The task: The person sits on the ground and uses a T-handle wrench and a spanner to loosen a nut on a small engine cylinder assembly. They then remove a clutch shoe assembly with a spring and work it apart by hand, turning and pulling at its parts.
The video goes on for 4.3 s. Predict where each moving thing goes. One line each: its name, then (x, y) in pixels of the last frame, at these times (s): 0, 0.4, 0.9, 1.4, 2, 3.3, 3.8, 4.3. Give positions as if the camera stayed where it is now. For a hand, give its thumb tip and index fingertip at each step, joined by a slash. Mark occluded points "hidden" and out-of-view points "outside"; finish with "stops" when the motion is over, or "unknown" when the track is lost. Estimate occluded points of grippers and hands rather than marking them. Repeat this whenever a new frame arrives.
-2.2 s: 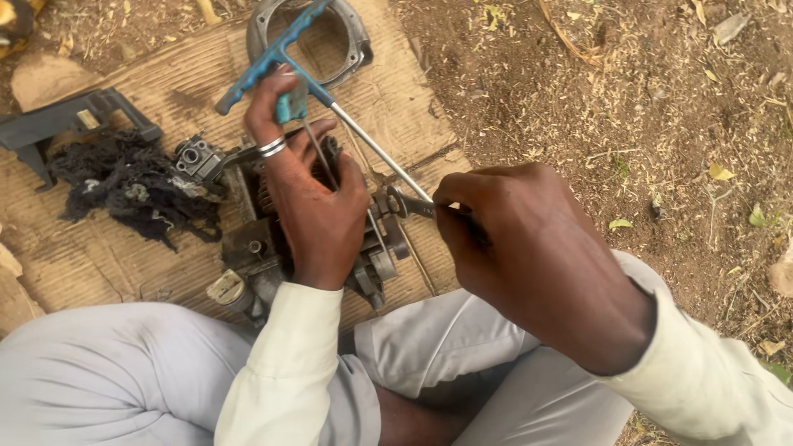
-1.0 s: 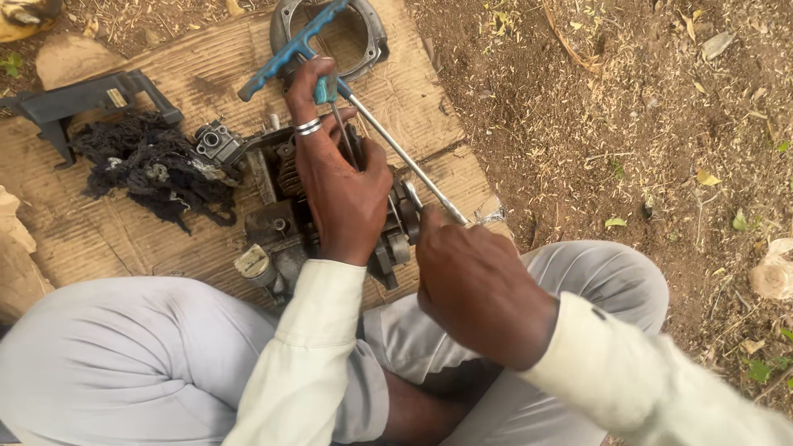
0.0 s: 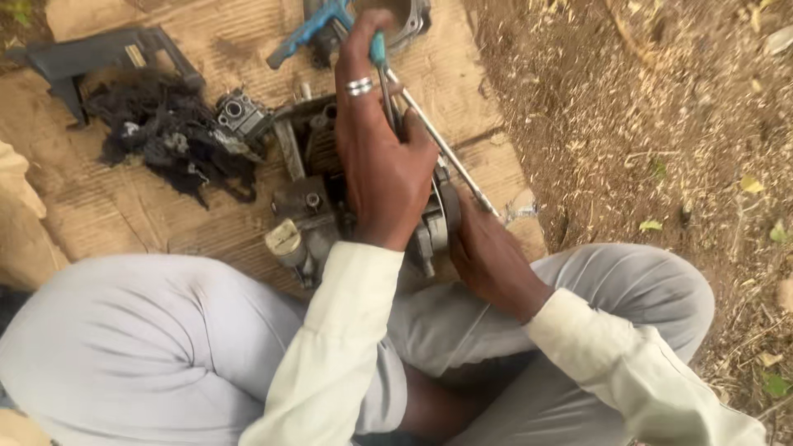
silver open-ended spanner: (464, 186) (463, 169) (436, 151) (441, 151) (457, 182) (504, 143) (524, 141) (528, 151)
teal-handled screwdriver: (385, 87) (377, 88) (369, 92) (372, 89) (377, 83) stops
small engine cylinder assembly: (359, 192) (362, 194) (367, 198) (363, 196) (377, 192) (368, 189) stops
left hand: (409, 111)/(382, 35) (404, 112)/(378, 31) (397, 121)/(375, 41) (400, 117)/(376, 37) (416, 110)/(379, 29) (420, 98)/(384, 26) (391, 114)/(385, 24) (403, 107)/(391, 24)
right hand: (451, 233)/(454, 193) (464, 176)/(477, 172) (427, 153)/(421, 183) (445, 148)/(440, 165) (471, 195)/(475, 196) (498, 138)/(515, 142) (516, 166)/(537, 134) (503, 171)/(499, 151)

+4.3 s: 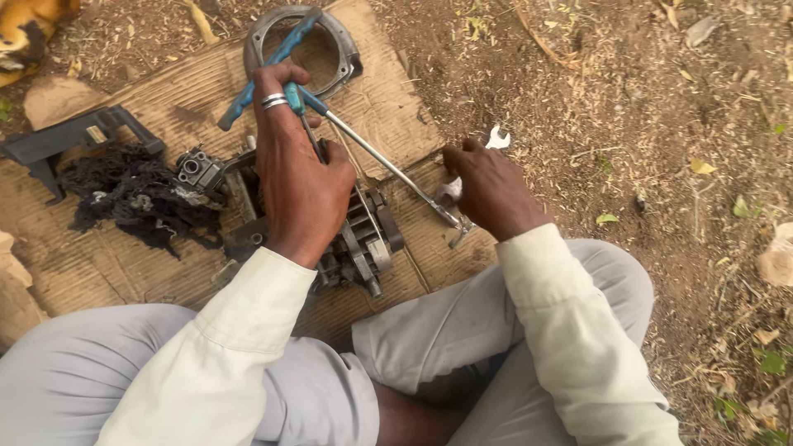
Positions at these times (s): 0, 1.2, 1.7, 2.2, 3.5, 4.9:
silver open-ended spanner: (472, 167) (451, 186) (444, 152) (391, 186) (410, 211) (409, 241)
teal-handled screwdriver: (305, 123) (307, 112) (311, 112) (315, 116) (317, 113) (280, 123)
left hand: (337, 144)/(305, 78) (337, 142)/(308, 81) (333, 141)/(308, 66) (326, 142)/(308, 69) (331, 132)/(310, 64) (304, 149)/(284, 94)
right hand: (453, 188)/(446, 170) (419, 177)/(430, 198) (375, 170)/(391, 182) (416, 209)/(402, 201) (419, 244)/(410, 200) (437, 245)/(436, 256)

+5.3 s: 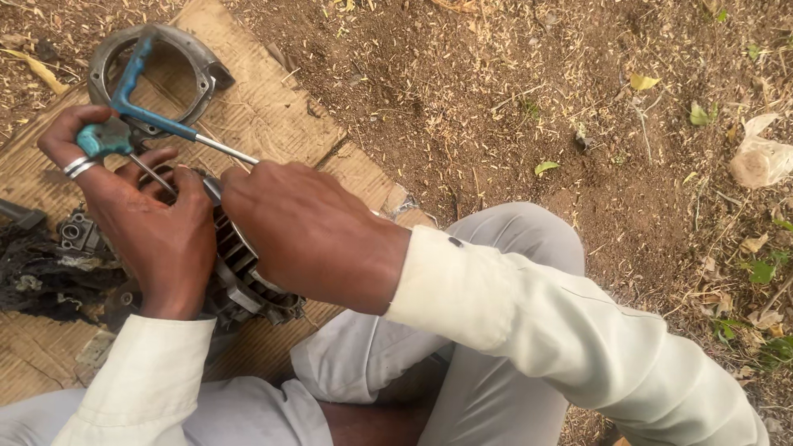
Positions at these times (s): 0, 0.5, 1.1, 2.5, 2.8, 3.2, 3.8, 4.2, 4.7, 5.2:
silver open-ended spanner: (308, 247) (300, 247) (290, 248) hidden (296, 246) (322, 264) (326, 271) (352, 263) (314, 229) (282, 241)
right hand: (268, 224)/(248, 215) (249, 239)/(236, 223) (322, 320)/(285, 263) (291, 272)/(293, 267) (315, 300)/(303, 284) (371, 327)/(343, 286) (361, 324)/(347, 289) (338, 263)/(361, 274) (305, 236)/(318, 242) (281, 251)/(283, 242)

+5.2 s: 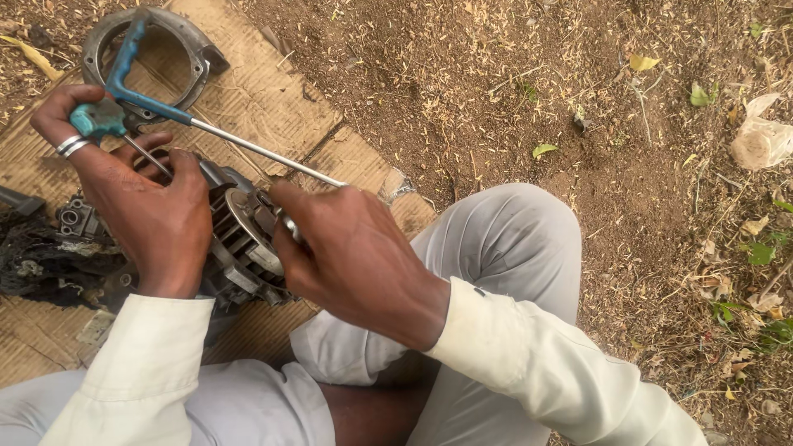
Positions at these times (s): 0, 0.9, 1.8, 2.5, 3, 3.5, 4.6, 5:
silver open-ended spanner: (283, 219) (352, 255) (234, 201) (356, 280) (307, 181) (306, 200) stops
left hand: (177, 162)/(113, 113) (181, 153)/(108, 106) (178, 166)/(109, 111) (183, 149)/(111, 101) (184, 149)/(111, 104) (185, 153)/(114, 103) (191, 150)/(114, 94) (192, 150)/(118, 97)
right hand: (282, 229)/(284, 220) (346, 253)/(371, 266) (264, 211)/(245, 190) (373, 309)/(372, 302) (318, 182)/(299, 161) (273, 204)/(305, 238) (283, 208)/(296, 224) (271, 210)/(290, 222)

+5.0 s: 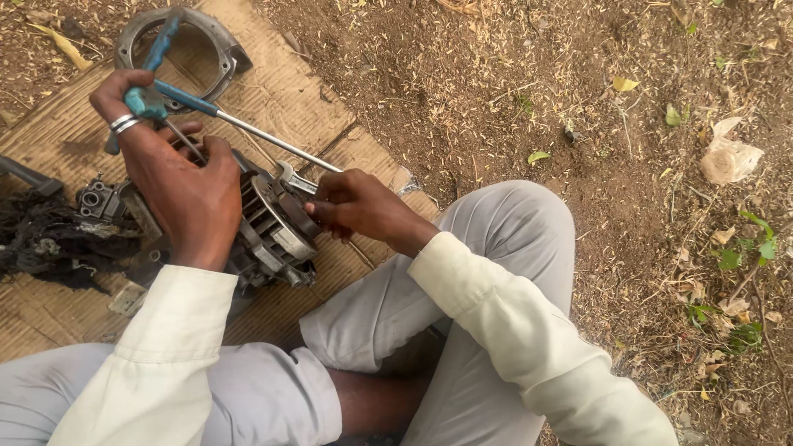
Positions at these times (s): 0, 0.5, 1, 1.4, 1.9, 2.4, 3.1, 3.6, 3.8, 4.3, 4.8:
right hand: (288, 203)/(304, 215) (283, 213)/(283, 204) (297, 197)/(306, 211) (294, 200)/(305, 216) (290, 215)/(293, 210) (296, 212)/(293, 200) (298, 222)/(290, 207) (301, 211)/(298, 208) (295, 218)/(290, 210) (301, 206)/(302, 200) (297, 205)/(304, 214)

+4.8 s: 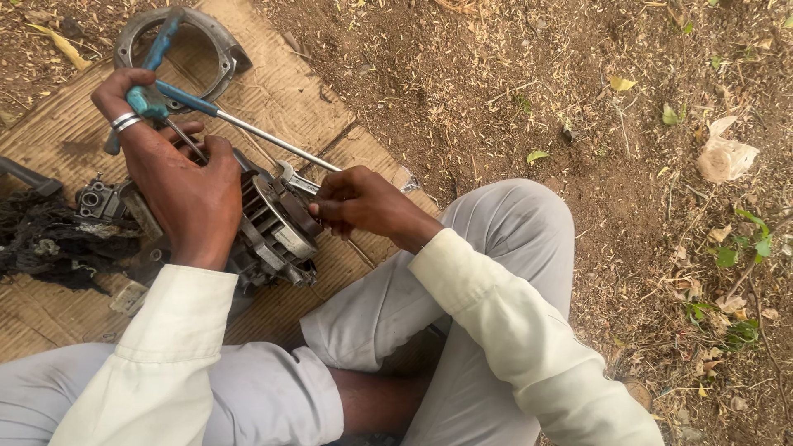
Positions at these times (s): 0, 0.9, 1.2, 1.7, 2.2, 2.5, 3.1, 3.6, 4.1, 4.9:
small metal bolt: (313, 209) (315, 213) (317, 213) (315, 206) (320, 209) (320, 210) (313, 209) (329, 196) hidden hidden
right hand: (296, 204)/(302, 213) (304, 210)/(301, 199) (297, 212)/(293, 204) (297, 201)/(303, 210) (300, 203)/(294, 203) (306, 212)/(292, 200) (290, 203)/(293, 211) (311, 190)/(301, 177) (351, 176)/(343, 171) (363, 189)/(362, 189)

